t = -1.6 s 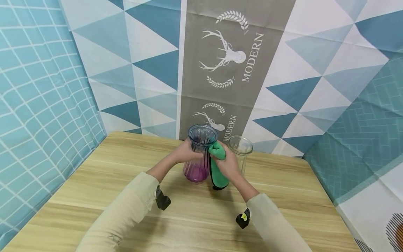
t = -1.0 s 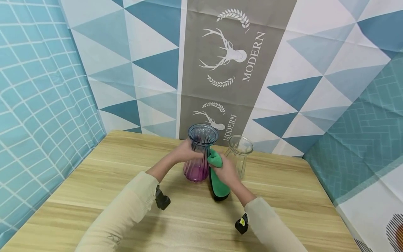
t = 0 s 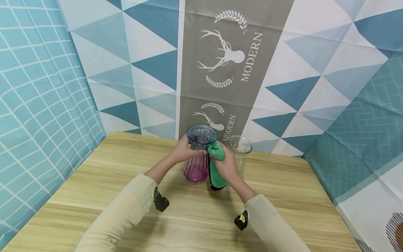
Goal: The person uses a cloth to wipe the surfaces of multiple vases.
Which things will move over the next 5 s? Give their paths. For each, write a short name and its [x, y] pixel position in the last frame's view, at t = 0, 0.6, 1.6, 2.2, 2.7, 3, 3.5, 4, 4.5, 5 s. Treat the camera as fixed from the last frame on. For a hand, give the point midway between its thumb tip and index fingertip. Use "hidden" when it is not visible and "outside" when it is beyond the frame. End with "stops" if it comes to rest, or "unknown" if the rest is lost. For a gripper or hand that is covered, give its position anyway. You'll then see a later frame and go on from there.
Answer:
green cloth with black edge: [217, 167] [217, 175] [216, 166] [217, 174] [218, 177] [217, 168] [216, 166] [217, 175] [217, 166] [215, 170]
right hand: [210, 148] [207, 158] [209, 147] [208, 158] [208, 160] [209, 151] [209, 149] [208, 158] [209, 150] [207, 154]

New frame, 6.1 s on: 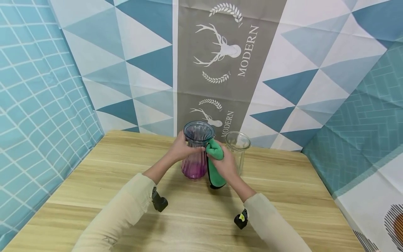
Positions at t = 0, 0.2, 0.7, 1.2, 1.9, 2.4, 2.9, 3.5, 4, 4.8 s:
green cloth with black edge: [215, 165] [214, 164] [213, 166] [215, 175] [213, 162] [213, 169] [215, 175] [214, 163] [215, 170] [215, 166]
right hand: [208, 147] [208, 146] [205, 149] [205, 159] [206, 143] [204, 154] [205, 158] [206, 144] [205, 154] [206, 148]

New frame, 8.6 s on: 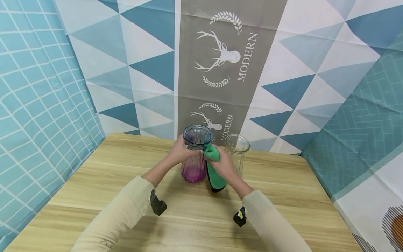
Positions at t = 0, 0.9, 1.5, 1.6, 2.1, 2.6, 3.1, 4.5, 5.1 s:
green cloth with black edge: [214, 169] [215, 168] [215, 169] [215, 172] [216, 177] [216, 165] [214, 170] [215, 167] [216, 179]
right hand: [205, 151] [205, 151] [204, 152] [204, 155] [204, 161] [207, 148] [204, 154] [205, 149] [203, 165]

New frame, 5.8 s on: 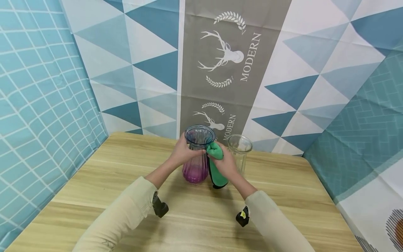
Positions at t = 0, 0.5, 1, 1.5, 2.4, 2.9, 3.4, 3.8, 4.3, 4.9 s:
green cloth with black edge: [217, 167] [216, 172] [219, 179] [217, 164] [218, 178] [217, 167] [216, 173] [218, 179] [218, 173] [216, 166]
right hand: [208, 149] [206, 156] [206, 163] [208, 146] [206, 164] [208, 149] [206, 157] [206, 164] [207, 157] [207, 149]

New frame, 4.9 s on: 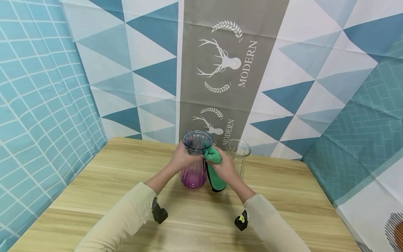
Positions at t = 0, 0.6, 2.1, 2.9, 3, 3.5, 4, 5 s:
green cloth with black edge: [215, 170] [216, 181] [215, 175] [218, 188] [220, 189] [223, 186] [229, 185] [246, 189]
left hand: [196, 147] [195, 147] [195, 147] [195, 147] [194, 146] [191, 148] [186, 154] [194, 167]
right hand: [206, 153] [204, 167] [204, 161] [205, 175] [205, 176] [210, 171] [216, 169] [234, 171]

